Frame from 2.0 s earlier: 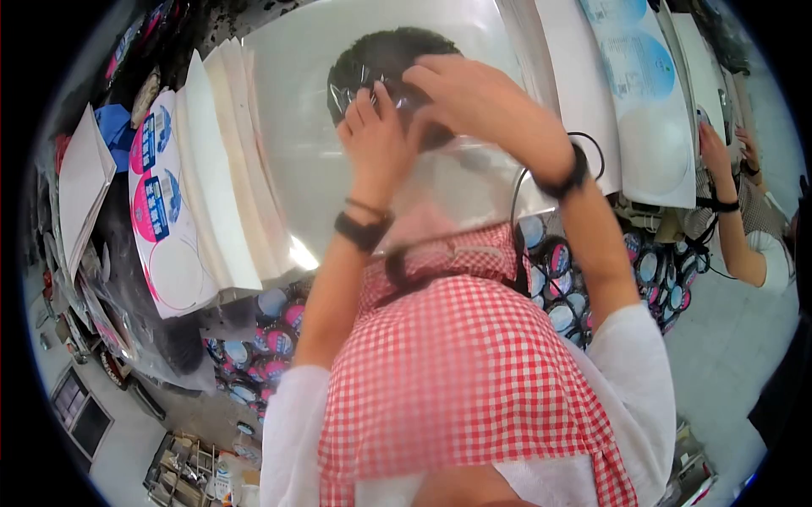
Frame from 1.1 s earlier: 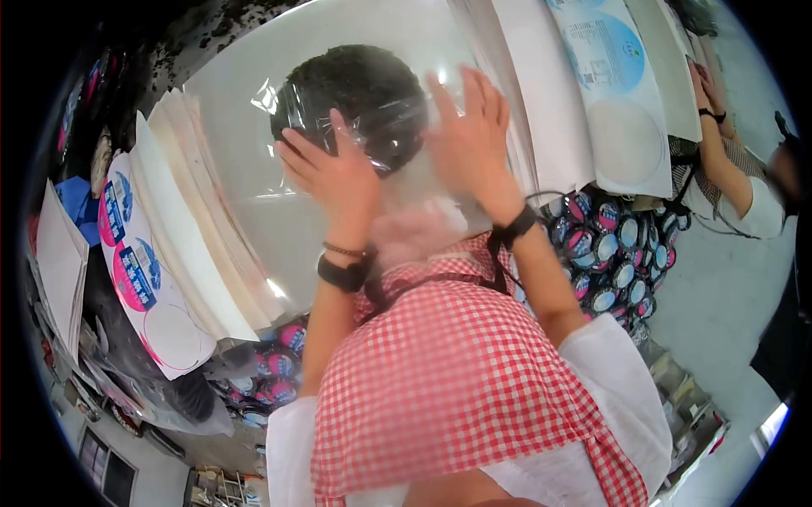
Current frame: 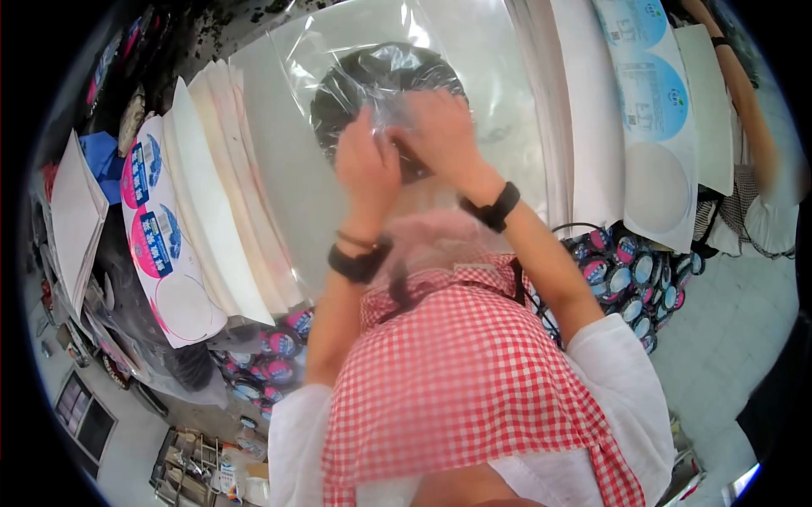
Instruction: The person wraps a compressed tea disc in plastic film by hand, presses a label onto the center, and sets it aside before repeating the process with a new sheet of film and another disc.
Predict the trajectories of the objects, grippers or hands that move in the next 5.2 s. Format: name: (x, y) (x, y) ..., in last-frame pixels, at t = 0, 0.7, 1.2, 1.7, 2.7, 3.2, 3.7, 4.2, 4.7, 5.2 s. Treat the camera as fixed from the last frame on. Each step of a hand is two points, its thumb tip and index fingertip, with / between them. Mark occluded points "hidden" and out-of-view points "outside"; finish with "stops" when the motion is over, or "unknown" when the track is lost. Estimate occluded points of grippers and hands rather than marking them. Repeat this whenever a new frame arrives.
dark round tea disc: (390, 112) (388, 119) (392, 115) (404, 118) (406, 118) (404, 117) stops
clear plastic film sheet: (387, 101) (386, 116) (393, 112) (404, 118) (406, 118) (404, 117) stops
left hand: (390, 140)/(376, 111) (376, 139)/(366, 108) (409, 130)/(368, 72) (402, 108)/(414, 81) (414, 107)/(412, 86) (406, 107)/(412, 87) stops
right hand: (396, 134)/(409, 100) (386, 128)/(384, 94) (389, 116)/(384, 74) (628, 111)/(634, 107) (626, 111)/(630, 106) (623, 106)/(628, 101) (627, 108)/(634, 108) (633, 122)/(639, 121) (630, 112)/(635, 109) (621, 112)/(631, 108)

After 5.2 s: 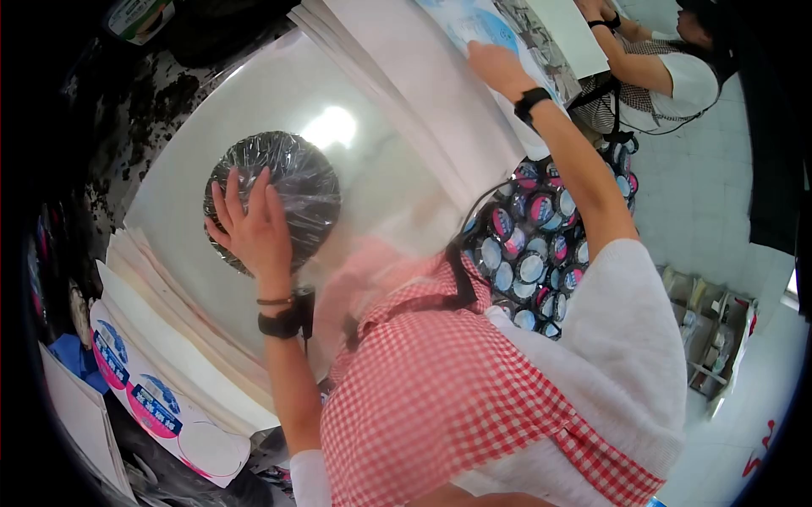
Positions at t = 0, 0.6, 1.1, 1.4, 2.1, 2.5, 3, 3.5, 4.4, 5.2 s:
dark round tea disc: (270, 204) (267, 207) (266, 205) (263, 208) (266, 202) (256, 213) (252, 219) (257, 219) (263, 199) hidden
clear plastic film sheet: (270, 204) (267, 207) (266, 205) (263, 208) (266, 202) (256, 213) (252, 219) (257, 219) (263, 199) hidden
round light blue label: (487, 32) (556, 33) (253, 211) (253, 208) (260, 204) hidden hidden hidden hidden hidden
round pink and blue label: (155, 407) (155, 407) (155, 407) (155, 407) (155, 407) (153, 410) (152, 401) (145, 417) (255, 203) hidden
right hand: (466, 66)/(474, 55) (548, 60)/(539, 40) (311, 211)/(274, 207) (246, 201)/(229, 168) (299, 202)/(294, 148) (313, 257)/(279, 250) (304, 274)/(272, 255) (314, 219)/(296, 173) (306, 184)/(301, 144) outside

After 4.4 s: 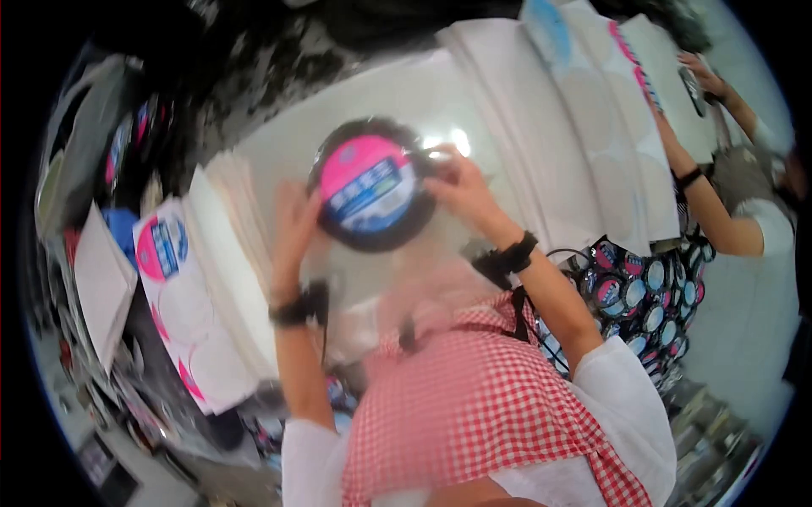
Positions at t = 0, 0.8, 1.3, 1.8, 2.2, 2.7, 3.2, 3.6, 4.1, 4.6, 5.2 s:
dark round tea disc: hidden hidden (395, 182) (383, 191) (383, 195) (385, 183) (370, 182) (373, 177) (365, 177) (372, 192) (373, 198)
clear plastic film sheet: hidden (383, 205) (383, 205) (390, 223) (386, 200) (394, 190) (381, 183) (377, 178) (367, 180) (379, 188) (380, 202)
left hand: (318, 204)/(303, 179) (236, 275)/(261, 192) (374, 330)/(367, 321) (362, 307)/(357, 308) (421, 228)/(380, 205) (393, 212)/(367, 188) (389, 209)/(360, 186) (379, 207)/(369, 182) (368, 199)/(364, 175) (373, 218)/(360, 189) (392, 197)/(360, 149)
right hand: (420, 185)/(425, 151) (462, 10)/outside (420, 257)/(404, 210) (414, 257)/(397, 228) (404, 204)/(409, 201) (497, 251)/(495, 218) (406, 203)/(411, 169) (393, 211)/(387, 185) (391, 196)/(388, 159) (383, 206)/(365, 164) (380, 198)/(362, 167)

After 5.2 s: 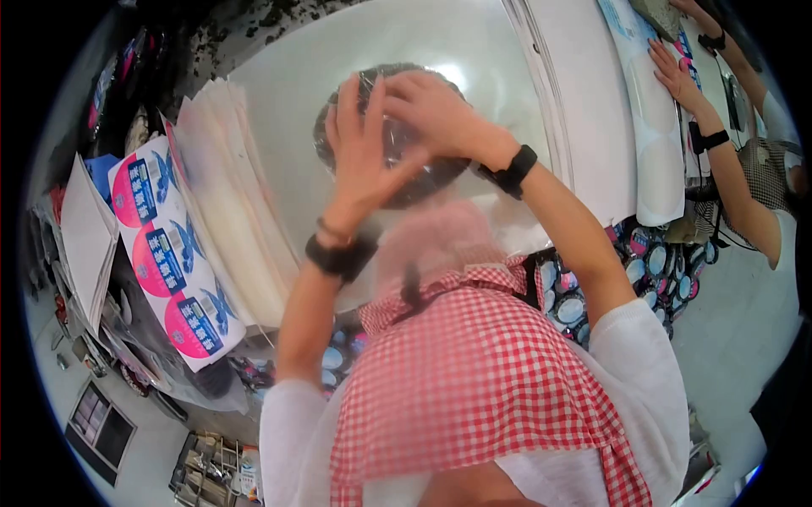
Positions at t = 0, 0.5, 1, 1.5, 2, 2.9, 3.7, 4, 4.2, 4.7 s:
dark round tea disc: (393, 136) (405, 129) (409, 126) (408, 124) (409, 123) (401, 131) (393, 137) (392, 136) (391, 140) (403, 113)
clear plastic film sheet: (393, 136) (404, 130) (411, 124) (408, 123) (410, 122) (399, 132) (394, 136) (396, 135) (394, 137) (425, 87)
round light blue label: (628, 20) (628, 20) (632, 21) (632, 23) (636, 35) (730, 54) (389, 137) (387, 138) (384, 140) (370, 140)
left hand: (418, 138)/(386, 78) (427, 129)/(430, 100) (419, 119)/(418, 113) (419, 118)/(418, 112) (421, 119)/(420, 111) (413, 116)/(399, 84) (418, 152)/(369, 114) (316, 146)/(301, 113) (336, 149)/(323, 122) (256, 255)/(208, 249)
right hand: (401, 135)/(383, 99) (427, 133)/(435, 90) (608, 26)/(611, 19) (605, 27)/(609, 23) (601, 30)/(605, 31) (684, 80)/(689, 62) (384, 117)/(382, 79) (361, 144)/(353, 102) (361, 180)/(344, 136) (450, 164)/(475, 127)

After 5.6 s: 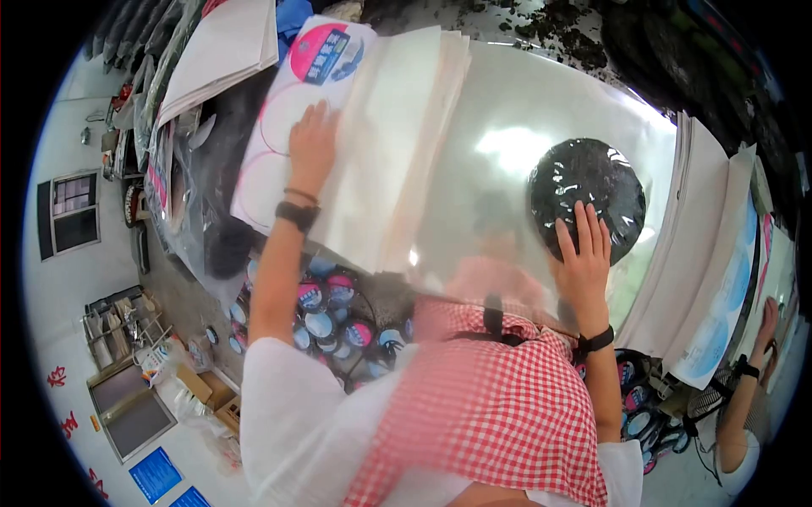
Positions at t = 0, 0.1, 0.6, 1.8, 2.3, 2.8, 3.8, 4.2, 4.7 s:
dark round tea disc: (587, 203) (584, 202) (586, 199) (588, 198) (599, 203) (580, 191) (392, 196) hidden hidden
clear plastic film sheet: (587, 203) (584, 202) (586, 199) (588, 198) (599, 203) (580, 191) (392, 196) hidden hidden
round pink and blue label: (326, 55) (324, 57) (327, 54) (325, 58) (310, 49) (578, 175) hidden hidden hidden
left hand: (334, 126)/(334, 106) (344, 98)/(338, 79) (348, 71)/(349, 71) (350, 66)/(347, 67) (260, 80)/(272, 71) (523, 225)/(524, 223) (360, 191)/(386, 155) (364, 288)/(481, 227) (632, 316)/(628, 323)
right hand: (565, 245)/(560, 220) (563, 245)/(557, 221) (565, 244)/(559, 222) (572, 246)/(561, 218) (570, 262)/(590, 224) (597, 231)/(626, 206) (696, 310)/(710, 307) (651, 329)/(669, 302) (627, 354)/(650, 326)

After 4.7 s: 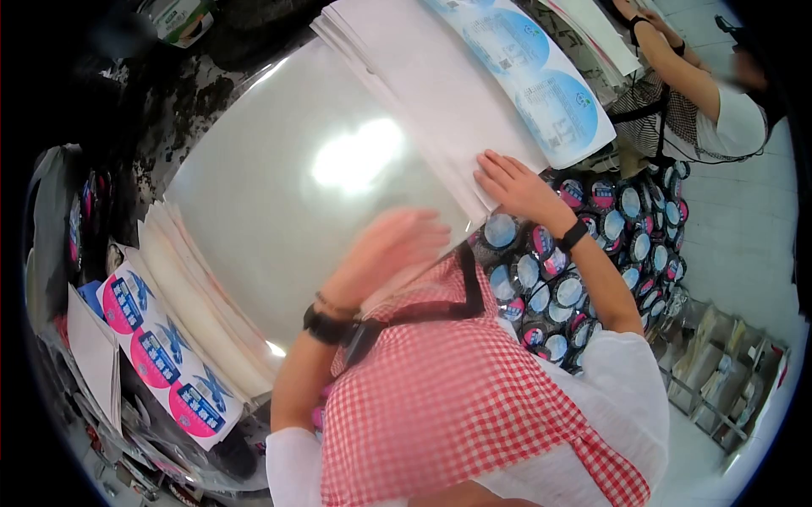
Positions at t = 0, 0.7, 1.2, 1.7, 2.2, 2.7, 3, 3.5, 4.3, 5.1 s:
thick stack of white backing sheets: (431, 101) (468, 85) (444, 98) (455, 82) (400, 133) (313, 200) (305, 244) (318, 203) (313, 201) (197, 215)
thin stack of white backing sheets: (94, 355) (94, 355) (94, 355) (94, 355) (94, 355) (94, 355) (94, 355) (91, 364) (89, 359) (113, 438)
stack of blue label sheets: (527, 63) (539, 79) (527, 63) (517, 56) (512, 60) (506, 56) (506, 56) (506, 56) (506, 56) hidden
left hand: (406, 215)/(432, 211) (432, 136)/(456, 149) (449, 111)/(443, 106) (467, 107)/(462, 112) (352, 143)/(361, 134) (251, 280)/(259, 273) (216, 338)/(215, 318) (109, 371)/(96, 365) (108, 402)/(104, 402) (173, 350)/(166, 329)
right hand: (502, 208)/(481, 171) (534, 162)/(533, 132) (553, 155)/(569, 155) (567, 137)/(564, 139) (565, 141)/(563, 149) (481, 185)/(457, 199) (422, 200)/(408, 186) (427, 206)/(416, 183) (416, 207)/(413, 184) (327, 174)/(305, 111)

